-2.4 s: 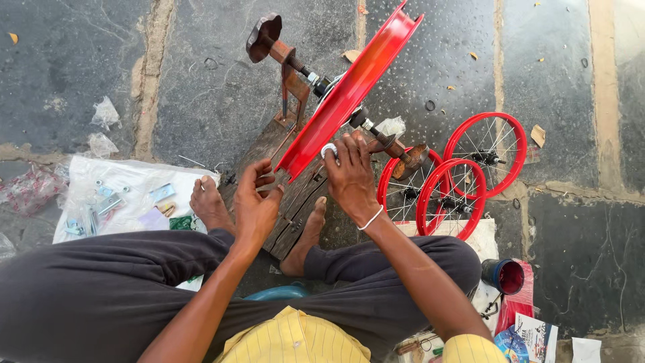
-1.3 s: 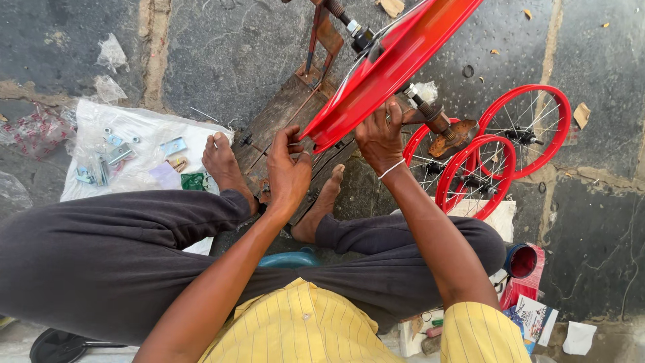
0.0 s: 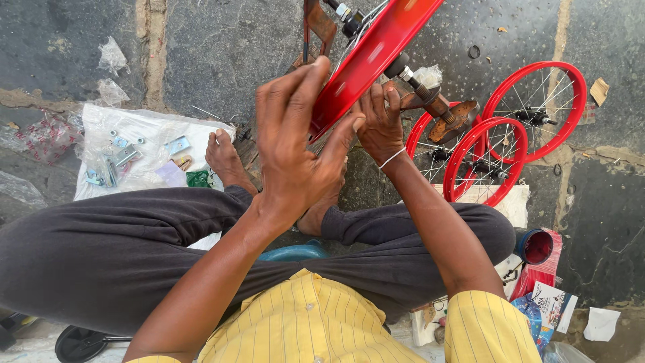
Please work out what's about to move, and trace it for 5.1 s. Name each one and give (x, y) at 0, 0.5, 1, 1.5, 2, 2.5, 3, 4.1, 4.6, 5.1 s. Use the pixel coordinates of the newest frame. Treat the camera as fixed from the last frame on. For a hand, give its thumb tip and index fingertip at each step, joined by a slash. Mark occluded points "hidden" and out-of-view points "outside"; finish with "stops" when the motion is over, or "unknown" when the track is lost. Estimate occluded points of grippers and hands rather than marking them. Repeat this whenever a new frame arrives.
red spoked bicycle wheel: (373, 48) (367, 47) (369, 50) (365, 48) (367, 45) (385, 9) (412, 34) (411, 26) (422, 24) (420, 31)
small round metal spoke wrench: hidden hidden hidden hidden (355, 93) (367, 101) hidden hidden (419, 62) (413, 71)
left hand: (360, 119)/(324, 63) (319, 138)/(300, 113) (333, 136)/(300, 103) (320, 141)/(298, 112) (322, 139)/(303, 124) (341, 125)/(311, 63) (375, 98)/(346, 42) (382, 103)/(359, 47) (363, 73)/(351, 40) (378, 39)/(363, 33)
right hand: (357, 104)/(361, 86) (361, 100)/(362, 92) (361, 101)/(361, 88) (360, 98)/(360, 89) (359, 102)/(360, 92) (343, 118)/(362, 93) (360, 72)/(367, 41) (359, 75)/(376, 35) (400, 56)/(409, 22) (377, 78)/(385, 55)

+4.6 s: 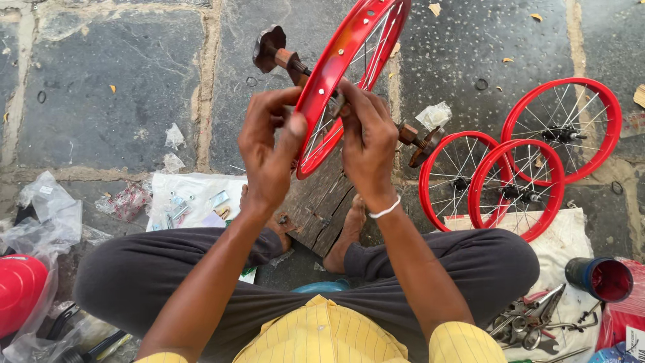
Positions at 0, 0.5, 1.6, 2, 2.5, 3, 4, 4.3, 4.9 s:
red spoked bicycle wheel: (350, 81) (355, 85) (342, 97) (326, 103) (324, 106) (355, 99) stops
small round metal spoke wrench: (338, 104) (331, 110) (361, 89) (361, 165) (340, 202) (345, 216) stops
rusty truing stand screw knob: (268, 48) (268, 48) hidden hidden hidden hidden (292, 66) (286, 55) (282, 66)
rusty truing stand screw knob: (426, 146) (426, 146) (426, 146) (426, 146) (426, 146) (417, 162) (435, 152) (435, 157) (436, 160)
left hand: (304, 117)/(299, 99) (313, 95)/(311, 94) (319, 78)/(323, 85) (240, 132)/(259, 134) (306, 165)/(291, 153) unknown
right hand: (346, 104)/(345, 81) (323, 121)/(334, 105) (358, 97)/(361, 92) (362, 178)/(366, 178) (348, 202)/(350, 195) (422, 126)/(423, 137) (438, 129)/(439, 130) (441, 136)/(434, 143) (431, 141)/(429, 143)

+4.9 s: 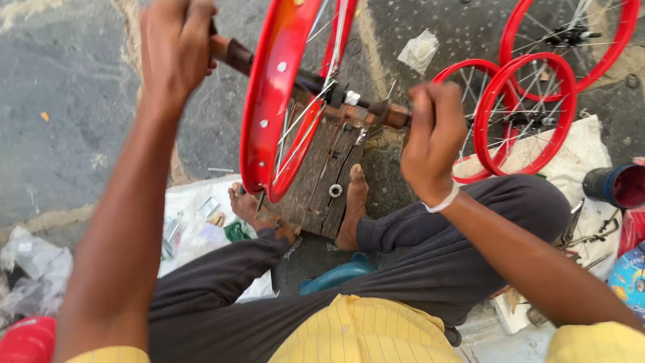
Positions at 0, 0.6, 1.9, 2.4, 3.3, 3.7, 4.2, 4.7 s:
red spoked bicycle wheel: (297, 81) (297, 81) (297, 81) (318, 63) (299, 67) (299, 86) (314, 98) (340, 82)
rusty truing stand screw knob: (205, 40) (217, 34) (222, 30) (182, 57) (182, 57) (182, 57) (215, 48) (233, 20)
rusty truing stand screw knob: (423, 121) (437, 120) hidden (422, 153) (422, 153) (422, 153) (422, 153) hidden
left hand: (201, 0)/(211, 22) outside/(231, 14) outside (306, 113)/(280, 94) (304, 102)/(275, 115) (303, 104)/(274, 119) outside/(196, 16) outside/(221, 29)
right hand: (413, 97)/(411, 98) (428, 103)/(425, 99) (390, 129)/(431, 84) (350, 92)/(355, 98) (344, 177)/(370, 138) (351, 184)/(357, 175) (319, 33)/outside outside

